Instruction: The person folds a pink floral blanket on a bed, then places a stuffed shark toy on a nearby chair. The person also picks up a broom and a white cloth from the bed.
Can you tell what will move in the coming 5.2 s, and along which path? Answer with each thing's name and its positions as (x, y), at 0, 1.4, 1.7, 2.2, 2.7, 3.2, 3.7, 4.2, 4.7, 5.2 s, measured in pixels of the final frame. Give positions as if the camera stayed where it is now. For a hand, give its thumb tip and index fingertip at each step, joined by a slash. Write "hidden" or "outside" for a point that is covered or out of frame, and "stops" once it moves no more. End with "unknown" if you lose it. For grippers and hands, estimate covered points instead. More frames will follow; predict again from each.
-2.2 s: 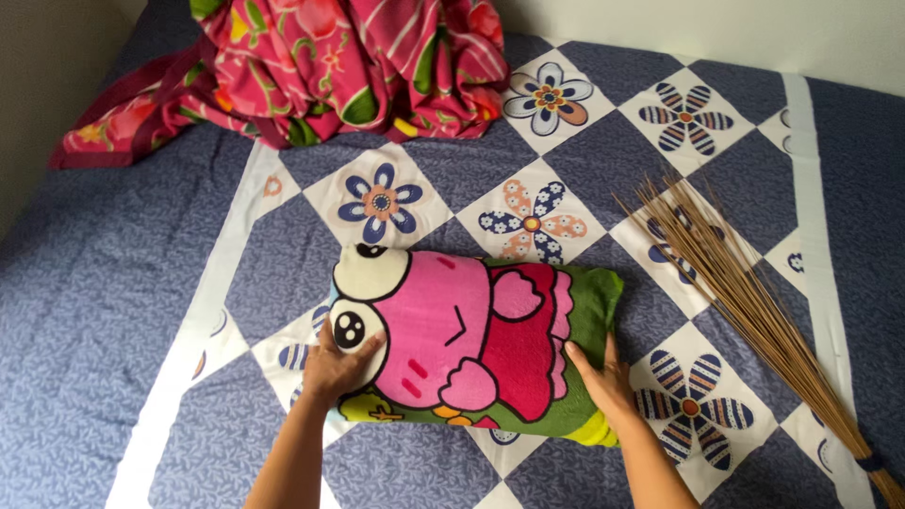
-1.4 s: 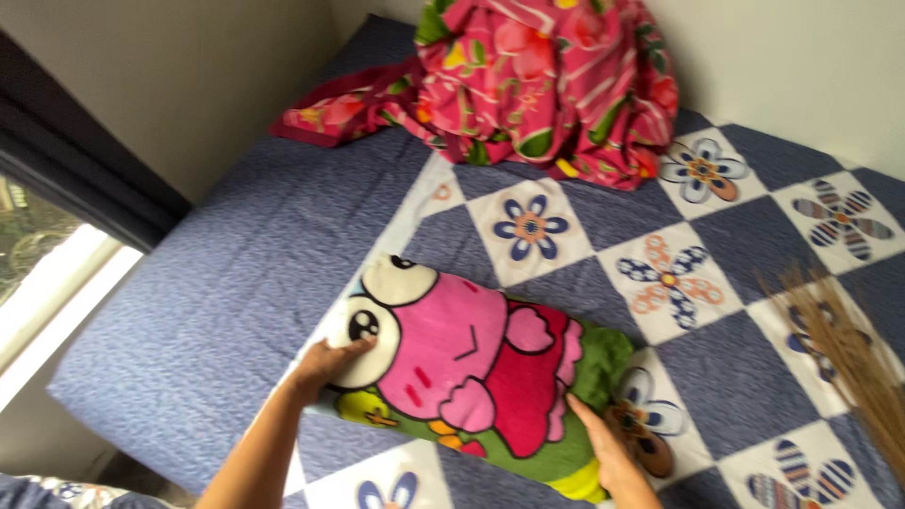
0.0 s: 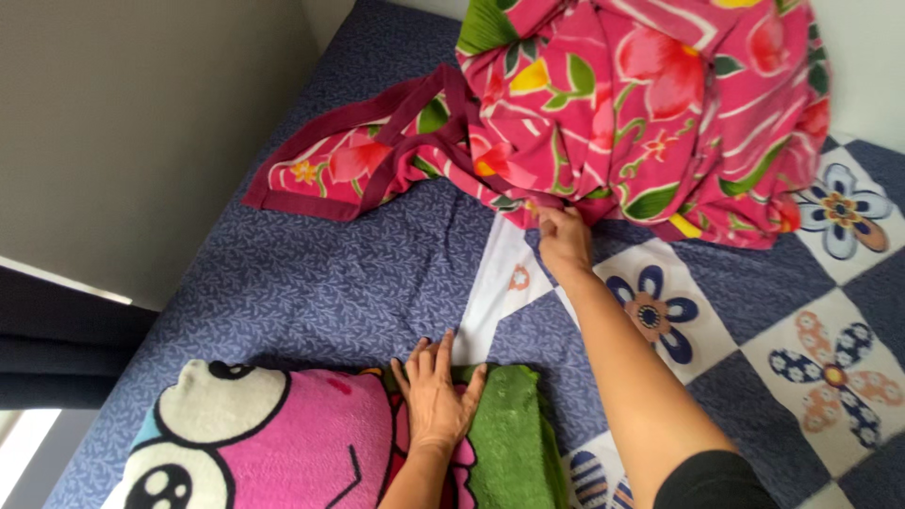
folded green cartoon frog blanket: (339, 452) (328, 422) stops
pink floral blanket: (615, 120) hidden hidden hidden outside outside hidden hidden hidden hidden
left hand: (482, 367)/(447, 329) outside outside outside outside outside outside outside unknown
right hand: (539, 214)/(539, 204) outside outside outside outside outside outside unknown

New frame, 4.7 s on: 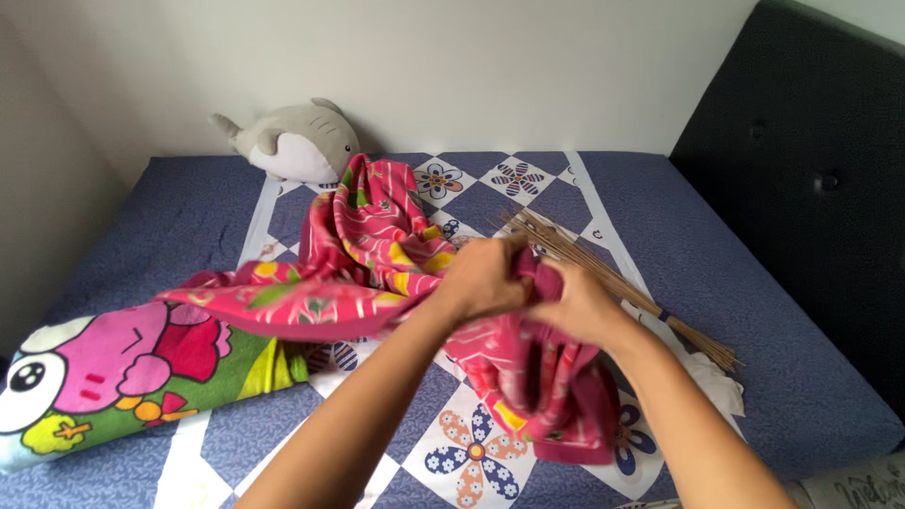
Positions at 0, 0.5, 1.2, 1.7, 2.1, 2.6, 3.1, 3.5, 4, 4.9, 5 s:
pink floral blanket: (403, 283) (441, 288) (380, 306) (377, 289) (382, 278) (348, 260) (323, 249) (338, 269) (314, 314) (303, 343) (290, 338)
left hand: (525, 287)/(517, 266) (374, 342)/(372, 330) (270, 390)/(279, 380) (239, 331)/(222, 328) (262, 316)/(252, 321) (228, 286)/(231, 278) (229, 248)/(237, 235) (168, 260)/(174, 247) outside outside outside
right hand: (521, 294)/(524, 265) (715, 241)/(717, 230) (397, 194)/(393, 165) (276, 304)/(272, 302) (289, 321)/(294, 309) (260, 257)/(249, 261) (243, 241)/(237, 238) (257, 278)/(275, 278) (361, 293)/(375, 292) (360, 376)/(364, 374) (362, 336)/(365, 339)

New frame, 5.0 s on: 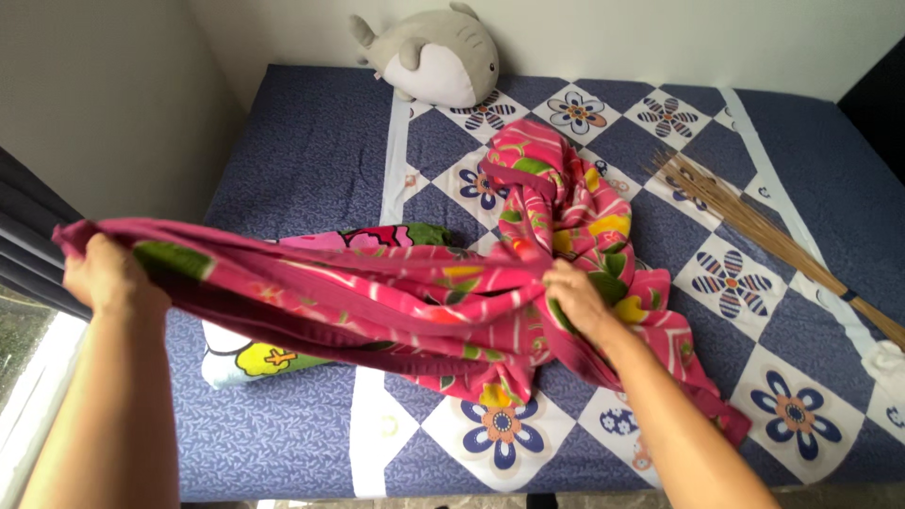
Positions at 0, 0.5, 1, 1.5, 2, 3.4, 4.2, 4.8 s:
pink floral blanket: (495, 290) (483, 287) (484, 288) (477, 296) (448, 314) (486, 324) (519, 291) (479, 319)
left hand: (99, 243)/(98, 226) (111, 275)/(110, 266) (134, 281)/(125, 270) (60, 250)/(58, 236) (84, 158)/(63, 140) (410, 176)/(418, 176) (414, 154)/(425, 145) (392, 176)/(394, 173)
right hand: (551, 293)/(551, 296) (519, 270)/(523, 260) (513, 320)/(528, 295) (590, 248)/(578, 240) (577, 151)/(544, 120) (529, 294)/(523, 299) (797, 57)/(788, 53) (562, 335)/(567, 331)

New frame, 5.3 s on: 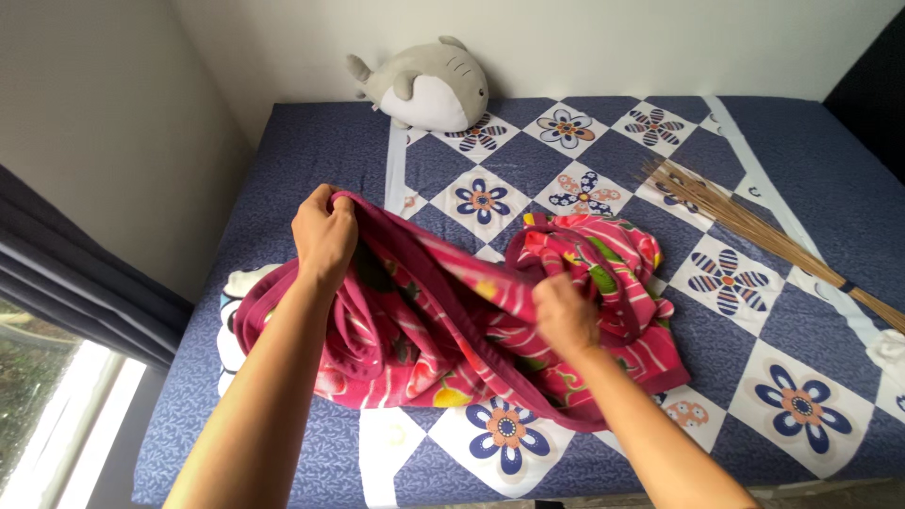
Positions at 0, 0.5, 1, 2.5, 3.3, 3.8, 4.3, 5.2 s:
pink floral blanket: (460, 325) (457, 317) (452, 322) outside (714, 256) (720, 259) (727, 254) (647, 310)
left hand: (340, 202)/(349, 203) (325, 214)/(334, 214) (326, 212)/(335, 211) outside (686, 174)/(685, 165) (659, 222)/(651, 222) (676, 192)/(660, 194) (624, 289)/(612, 273)
right hand: (550, 292)/(546, 293) (479, 357)/(486, 336) (550, 305)/(551, 307) outside (780, 83)/(777, 72) (793, 123)/(798, 117) (805, 118)/(805, 114) (750, 270)/(747, 264)

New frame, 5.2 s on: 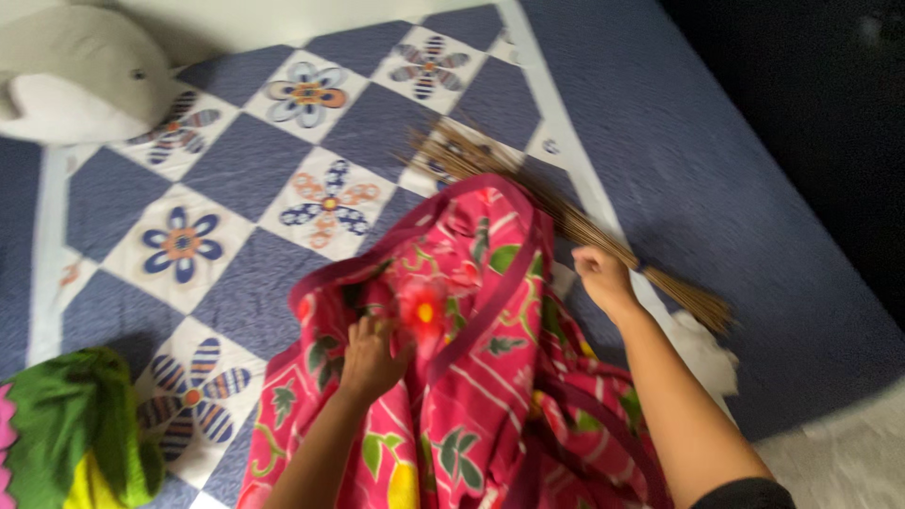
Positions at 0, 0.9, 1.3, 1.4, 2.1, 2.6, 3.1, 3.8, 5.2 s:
pink floral blanket: (438, 368) (437, 389) (429, 401) (436, 407) (474, 453) (470, 453) (441, 403) (450, 419) (450, 446)
left hand: (407, 345)/(393, 322) (443, 402)/(439, 396) (444, 468)/(456, 482) (450, 485)/(461, 502) outside (608, 467)/(608, 443) (502, 436)/(439, 431) (493, 486)/(463, 495) (520, 474)/(524, 463)
right hand: (576, 264)/(575, 253) (656, 413)/(663, 398) (677, 438)/(702, 402) (634, 449)/(650, 395) (785, 371)/(780, 351) (604, 487)/(591, 469) (709, 418)/(703, 428) outside/(607, 503) (590, 401)/(595, 373)

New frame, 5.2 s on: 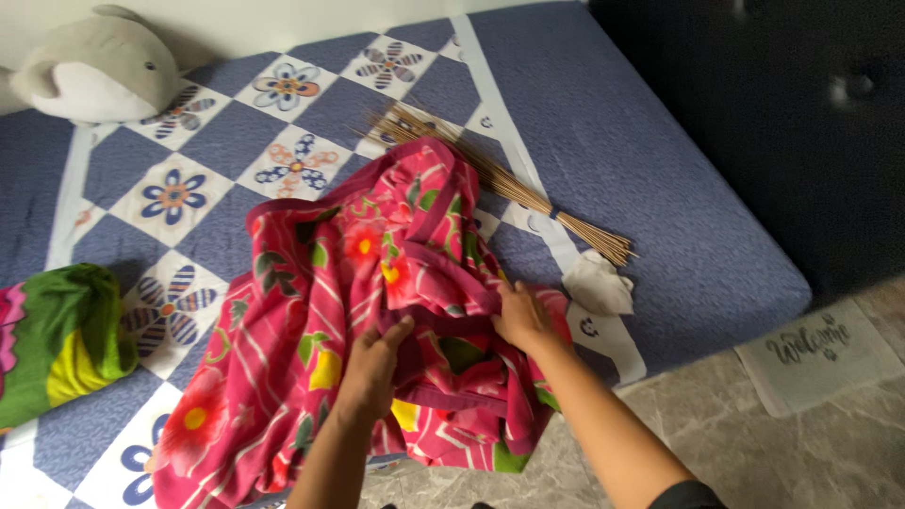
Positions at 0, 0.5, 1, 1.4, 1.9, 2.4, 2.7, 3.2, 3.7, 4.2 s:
pink floral blanket: (368, 325) (386, 340) (350, 359) (317, 350) (360, 304) (389, 288) (370, 283) (353, 276) (252, 290) (257, 317)
left hand: (405, 321)/(413, 319) (429, 272)/(440, 273) (420, 291)/(445, 306) (233, 329)/(256, 319) (252, 371)/(261, 377) (291, 363)/(297, 355) (255, 339)/(289, 340) (226, 278)/(255, 277) (138, 243)/(151, 242) (136, 260)/(155, 250)
right hand: (502, 316)/(508, 294) (604, 234)/(599, 247) (438, 329)/(444, 283) (350, 173)/(349, 176) (283, 294)/(270, 275) (288, 340)/(320, 329) (300, 300)/(304, 299) (311, 294)/(311, 293) (225, 220)/(218, 185) (169, 295)/(127, 243)

